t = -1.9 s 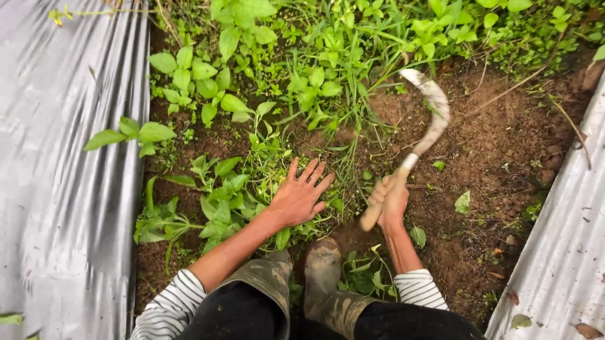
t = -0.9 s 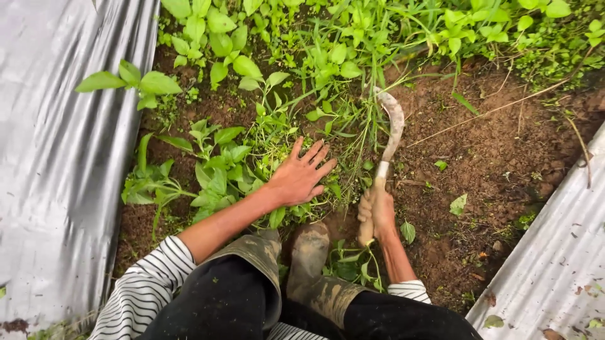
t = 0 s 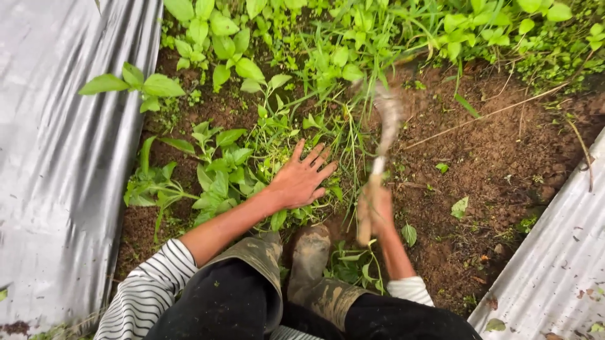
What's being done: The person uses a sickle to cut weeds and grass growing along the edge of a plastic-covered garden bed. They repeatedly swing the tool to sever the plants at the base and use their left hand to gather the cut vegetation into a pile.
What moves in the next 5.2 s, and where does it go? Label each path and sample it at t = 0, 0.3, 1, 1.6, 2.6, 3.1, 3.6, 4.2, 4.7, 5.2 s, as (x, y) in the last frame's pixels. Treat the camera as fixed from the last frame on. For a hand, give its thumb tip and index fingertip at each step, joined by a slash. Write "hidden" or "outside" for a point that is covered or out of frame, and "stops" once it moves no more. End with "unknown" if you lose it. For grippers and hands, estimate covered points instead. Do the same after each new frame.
sickle with wooden handle: (382, 155) (377, 155) (379, 152) (390, 146) (373, 139) (388, 134) (389, 130) (363, 133) (345, 165) (362, 138)
pile of cut weeds and grass: (258, 167) (258, 167) (258, 167) (258, 167) (258, 167) (258, 167) (258, 167) (258, 167) (258, 167) (269, 177)
left hand: (327, 191)/(335, 165) (327, 191)/(337, 165) (327, 190)/(336, 166) (327, 191)/(336, 166) (328, 192)/(338, 167) (328, 191)/(338, 166) (329, 189)/(338, 164) (329, 191)/(339, 165) (332, 178)/(337, 136) (304, 166)/(293, 140)
right hand: (380, 172)/(365, 189) (370, 175)/(360, 195) (372, 173)/(358, 188) (379, 165)/(364, 178) (368, 163)/(357, 179) (376, 155)/(364, 175) (378, 149)/(364, 168) (362, 152)/(356, 174) (349, 188)/(352, 206) (361, 157)/(356, 179)

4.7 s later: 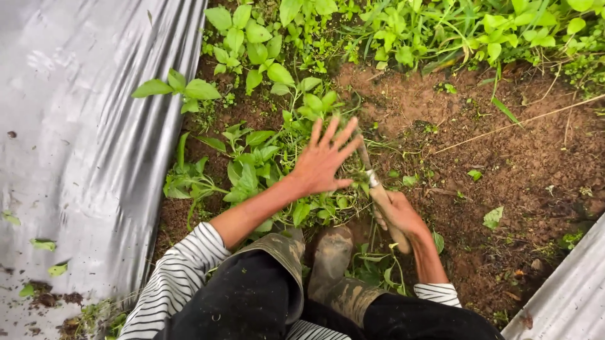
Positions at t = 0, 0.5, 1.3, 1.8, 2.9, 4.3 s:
sickle with wooden handle: (369, 168) (388, 142) (380, 119) (400, 102) (390, 78) (361, 123)
left hand: (355, 180)/(362, 138) (328, 167)/(318, 141) stops
right hand: (373, 191)/(375, 210) (386, 160)/(380, 182) (377, 137)/(372, 161) (391, 124)/(378, 140) (379, 100)/(369, 117) (359, 142)/(358, 165)

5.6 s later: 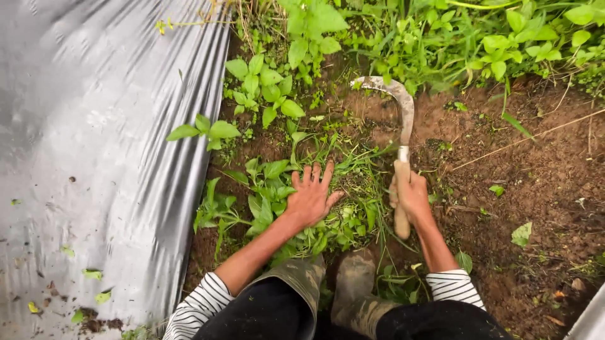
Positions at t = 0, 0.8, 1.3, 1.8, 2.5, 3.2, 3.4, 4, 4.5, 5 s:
sickle with wooden handle: (405, 144) (423, 125) (423, 127) (430, 143) (402, 141) (393, 124) (374, 160) (401, 175) (400, 178) (439, 170)
pile of cut weeds and grass: (310, 196) (310, 196) (310, 196) (310, 196) (310, 196) (310, 196) (310, 196) (307, 208) stops
left hand: (341, 193)/(331, 167) (342, 191)/(331, 166) (342, 193)/(331, 165) (341, 194)/(331, 166) (341, 193)/(330, 167) (340, 195)/(330, 166) (339, 187)/(325, 155) (349, 208)/(348, 178) (323, 250)/(339, 182) (321, 250)/(342, 183)
right hand: (397, 164)/(392, 185) (408, 144)/(400, 163) (409, 146)/(399, 166) (414, 159)/(404, 179) (394, 158)/(388, 179) (389, 142)/(382, 164) (379, 179)/(384, 201) (398, 196)/(400, 218) (403, 195)/(400, 217) (427, 186)/(417, 205)

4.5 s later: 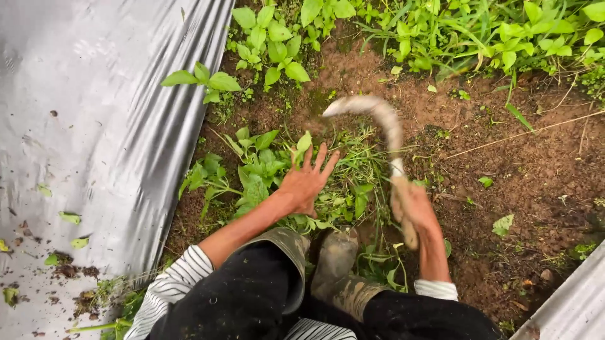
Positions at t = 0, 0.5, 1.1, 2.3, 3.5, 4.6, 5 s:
sickle with wooden handle: (396, 159) (435, 155) (416, 147) (390, 112) (409, 128) (399, 203) (466, 286)
pile of cut weeds and grass: (302, 184) (302, 180) (302, 180) (302, 180) (302, 180) (331, 183) (418, 218)
left hand: (312, 221)/(337, 156) (310, 222)/(338, 157) (312, 220)/(340, 157) (316, 218)/(339, 156) (290, 101)/(295, 98) (326, 190)/(347, 156) (419, 211)/(449, 212)
right hand: (397, 176)/(392, 197) (422, 170)/(409, 188) (411, 164)/(398, 185) (381, 132)/(374, 144) (398, 147)/(394, 167) (399, 229)/(404, 244) (448, 305)/(450, 333)

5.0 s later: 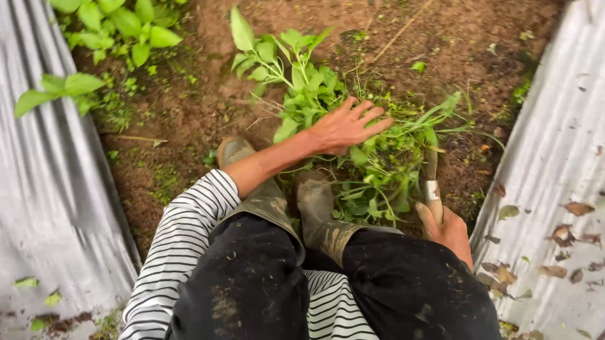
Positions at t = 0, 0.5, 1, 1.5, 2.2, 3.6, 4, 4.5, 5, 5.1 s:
sickle with wooden handle: (430, 180) (413, 108) outside outside outside outside outside stops
pile of cut weeds and grass: (364, 137) (352, 117) (317, 101) (326, 97) stops
small broadleaf weed sprig: (59, 92) (59, 92) (59, 92) (59, 92) (55, 39) (57, 67) (71, 76) (30, 48) stops
bushy broadleaf weed: (118, 21) (118, 21) (118, 21) (118, 21) (118, 21) (118, 21) (118, 21) (118, 21) (118, 21) (134, 4)
left hand: (362, 129)/(387, 117) (338, 69)/(316, 23) (277, 82)/(279, 53) (186, 72)/(181, 71) (105, 78)/(96, 76) (130, 90)/(125, 73) (150, 94)/(142, 73) (166, 80)/(169, 74) (111, 53)/(96, 27) (137, 45)/(128, 27)
right hand: (418, 205)/(430, 229) (403, 137)/(412, 135) (327, 32)/(358, 40) (254, 13)/(258, 19) (235, 24)/(245, 26) (236, 34)/(242, 36) (242, 31)/(251, 35) (246, 27)/(251, 31) (248, 27)/(252, 30) (245, 30)/(248, 34)

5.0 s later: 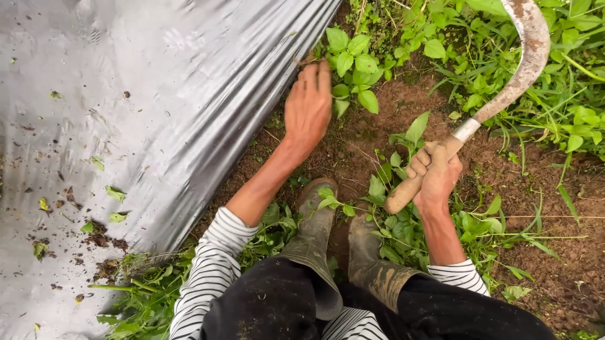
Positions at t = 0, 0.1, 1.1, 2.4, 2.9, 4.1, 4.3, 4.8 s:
sickle with wooden handle: (477, 119) (475, 118) (472, 124) (468, 123) (475, 126) (481, 129) (480, 127) (445, 127)
bushy broadleaf weed: (352, 62) (358, 63) (350, 54) (362, 115) (362, 135) (380, 120) stops
left hand: (313, 80)/(322, 60) (329, 83)/(337, 70) (339, 109)/(354, 101) (333, 112)/(343, 98) (337, 110)/(345, 103) (340, 76)/(320, 47) (317, 76)/(320, 70) (359, 168)/(379, 135)
right hand: (429, 146)/(432, 152) (426, 147)/(427, 153) (425, 152)/(426, 157) (421, 152)/(424, 159) (425, 154)/(427, 161) (432, 155)/(435, 162) (430, 155)/(434, 162) (427, 154)/(424, 164)

